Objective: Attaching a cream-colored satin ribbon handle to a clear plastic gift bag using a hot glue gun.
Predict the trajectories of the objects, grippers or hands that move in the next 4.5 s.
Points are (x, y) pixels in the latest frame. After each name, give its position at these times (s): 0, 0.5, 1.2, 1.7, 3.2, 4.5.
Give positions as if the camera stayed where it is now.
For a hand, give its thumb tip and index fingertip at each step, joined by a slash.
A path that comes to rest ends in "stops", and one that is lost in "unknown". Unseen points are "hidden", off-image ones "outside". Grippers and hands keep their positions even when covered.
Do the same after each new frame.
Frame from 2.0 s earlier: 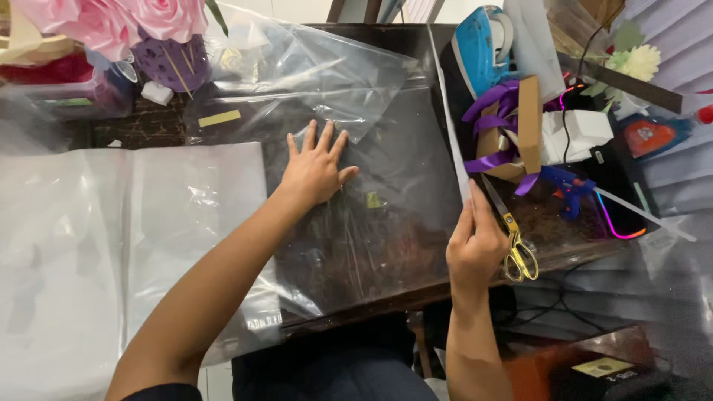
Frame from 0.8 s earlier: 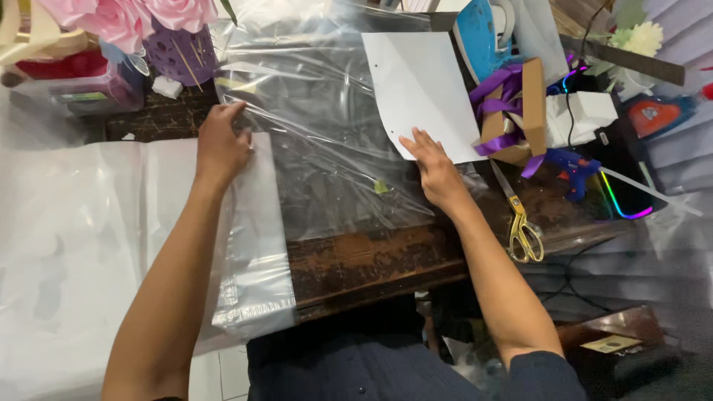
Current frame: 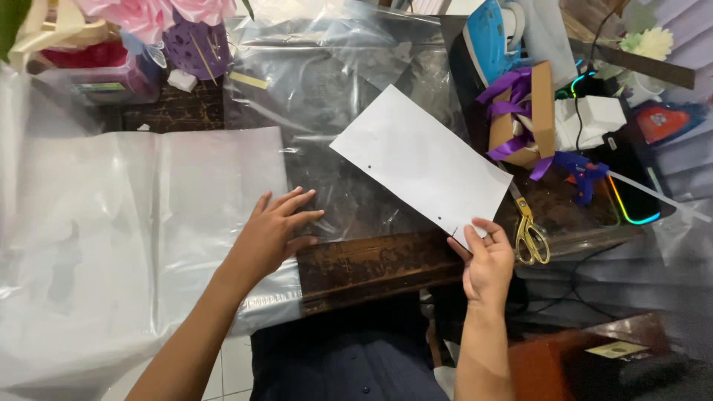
white paper template sheet: (423, 165) (416, 185) (329, 308) (361, 271) (365, 177) (361, 180)
clear plastic gift bag: (340, 123) (340, 110) (357, 127) (359, 117) (349, 120) (344, 114)
left hand: (313, 244)/(320, 220) (297, 207)/(294, 205) (290, 181)/(309, 182) (276, 199)/(299, 176) (307, 245)/(299, 213) (296, 161)/(281, 144)
right hand: (470, 230)/(477, 220) (484, 241)/(499, 225) (440, 273)/(432, 262) (465, 262)/(460, 253) (451, 218)/(446, 224) (430, 139)/(435, 130)

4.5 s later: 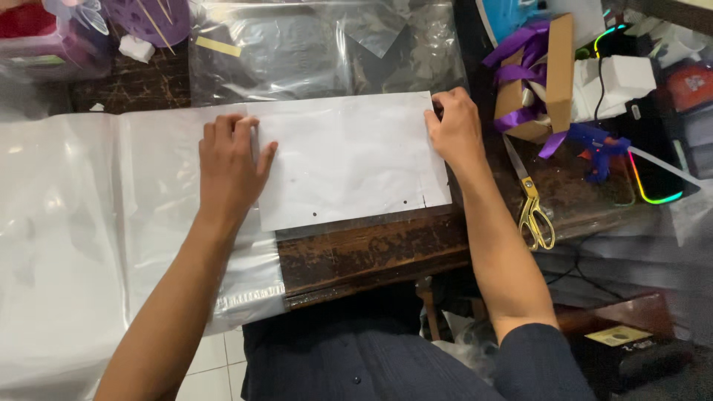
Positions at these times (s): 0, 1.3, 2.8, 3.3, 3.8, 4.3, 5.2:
blue hot glue gun: (598, 146) (598, 146) (673, 166) (377, 187) (339, 200) (337, 196) (334, 194)
left hand: (273, 144)/(254, 124) (314, 212)/(303, 168) (313, 200)/(313, 176) (299, 201)/(305, 185) (295, 196)/(303, 182) stops
right hand: (428, 111)/(433, 100) (433, 178)/(444, 153) (632, 185)/(626, 179) (383, 205)/(385, 191) (347, 212)/(358, 196) stops

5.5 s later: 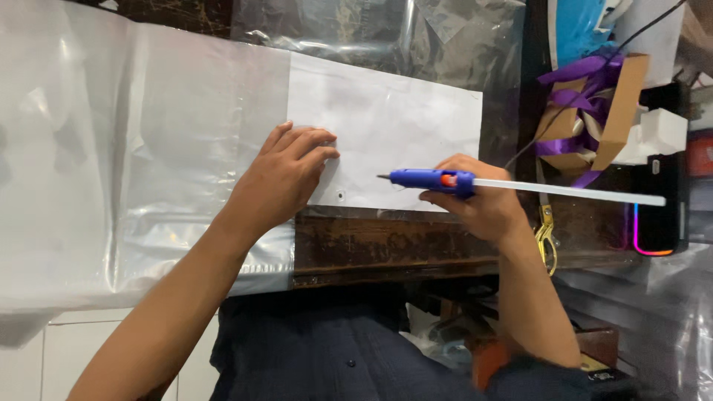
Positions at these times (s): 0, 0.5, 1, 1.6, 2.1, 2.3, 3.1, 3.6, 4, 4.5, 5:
blue hot glue gun: (435, 180) (482, 211) (475, 216) (507, 216) (588, 215) (590, 211) (589, 187) stops
purple satin ribbon strip: (560, 146) (560, 146) (560, 146) (560, 146) (560, 146) (560, 146) (545, 143) (375, 214) (348, 207) (389, 272) (399, 286)
left hand: (322, 167)/(335, 157) (328, 172)/(340, 156) (328, 172)/(340, 158) (327, 174)/(340, 159) (327, 196)/(337, 167) (326, 198)/(337, 164) (410, 205)/(412, 205) (388, 147)/(407, 156) (185, 87)/(212, 82) (304, 151)/(323, 165) (436, 264)/(437, 269)
right hand: (422, 196)/(435, 186) (470, 220)/(495, 228) (465, 230)/(491, 234) (489, 224)/(509, 228) (575, 215)/(585, 220) (580, 219)/(631, 210) (545, 156)/(552, 136) (419, 287)/(410, 275) (476, 285)/(469, 281) (525, 258)/(512, 264) (429, 254)/(421, 273)

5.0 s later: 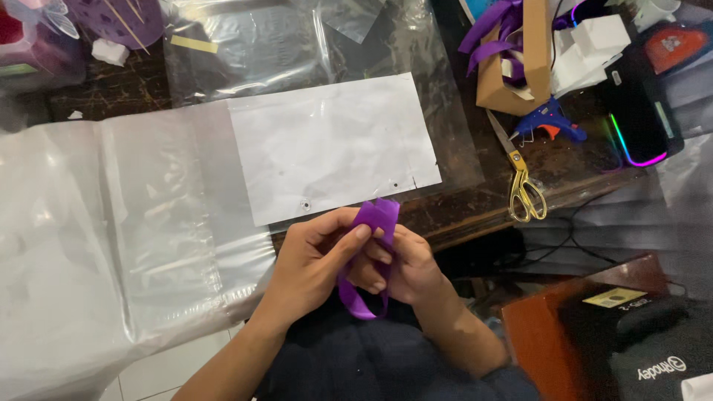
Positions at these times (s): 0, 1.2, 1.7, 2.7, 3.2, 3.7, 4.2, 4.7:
purple satin ribbon strip: (365, 267) (341, 273) (340, 272) (339, 273) (341, 268) (344, 268) (344, 284) (340, 282)
left hand: (369, 234)/(378, 239) (282, 217)/(286, 216) (279, 216)/(286, 219) (279, 219)/(284, 218) (280, 218)/(285, 217) (281, 217)/(286, 217) (313, 233)/(312, 228) (287, 213)/(281, 205)
right hand: (384, 231)/(382, 250) (406, 195)/(405, 205) (402, 192)/(405, 207) (387, 207)/(388, 182) (402, 220)/(393, 179) (388, 231)/(384, 180) (316, 248)/(313, 251) (314, 223)/(311, 232)

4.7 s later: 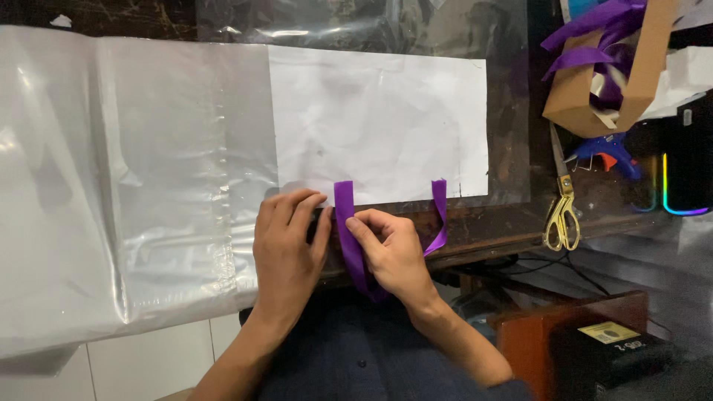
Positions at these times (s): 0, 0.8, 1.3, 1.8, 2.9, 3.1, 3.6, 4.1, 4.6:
purple satin ribbon strip: (371, 292) (372, 294) (377, 295) (375, 294) (381, 300) (382, 299) (387, 297) (380, 297) (380, 301)
left hand: (329, 208)/(323, 198) (338, 207)/(333, 192) (336, 208)/(332, 183) (332, 208)/(330, 182) (348, 224)/(350, 194) (363, 228)/(351, 196) (378, 224)/(358, 191) (377, 231)/(356, 189) (380, 251)/(358, 192)
right hand: (350, 219)/(344, 226) (361, 216)/(356, 217) (359, 215)/(340, 190) (356, 215)/(335, 188) (441, 217)/(422, 190) (460, 208)/(445, 185) (455, 205)/(440, 185) (450, 207)/(437, 184) (450, 218)/(439, 188)

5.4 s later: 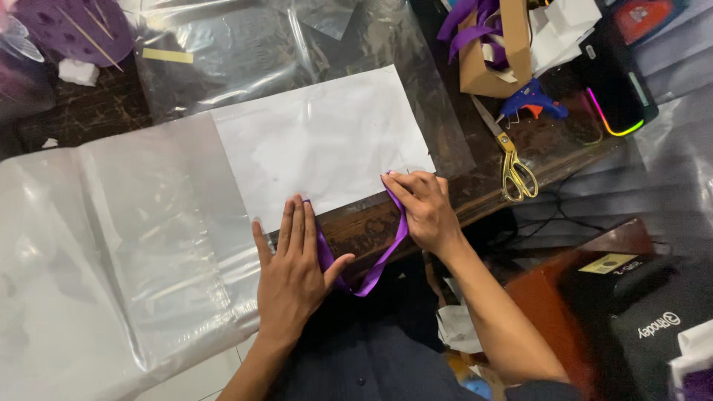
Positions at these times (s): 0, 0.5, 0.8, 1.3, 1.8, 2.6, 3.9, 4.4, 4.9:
white paper template sheet: (323, 148) (323, 148) (323, 148) (323, 148) (323, 148) (323, 148) (323, 149) (336, 141) (399, 103)
clear plastic gift bag: (290, 80) (290, 80) (290, 80) (290, 80) (290, 80) (284, 85) (290, 88) (303, 80) (352, 82)
purple satin ribbon strip: (361, 291) (356, 283) (354, 279) (360, 278) (383, 245) (383, 245) (383, 245) (378, 262) (450, 255)
left hand: (353, 256)/(307, 202) (352, 255)/(308, 203) (347, 250)/(306, 202) (345, 247)/(309, 200) (398, 231)/(370, 179) (390, 233)/(360, 183) (392, 235)/(361, 186) (383, 231)/(350, 184) (447, 148)/(425, 98)
right hand: (398, 198)/(384, 178) (401, 199)/(383, 176) (398, 196)/(381, 176) (399, 197)/(381, 177) (448, 158)/(462, 146) (444, 155)/(449, 165) (420, 163)/(420, 181) (436, 153)/(429, 164) (507, 150)/(496, 160)

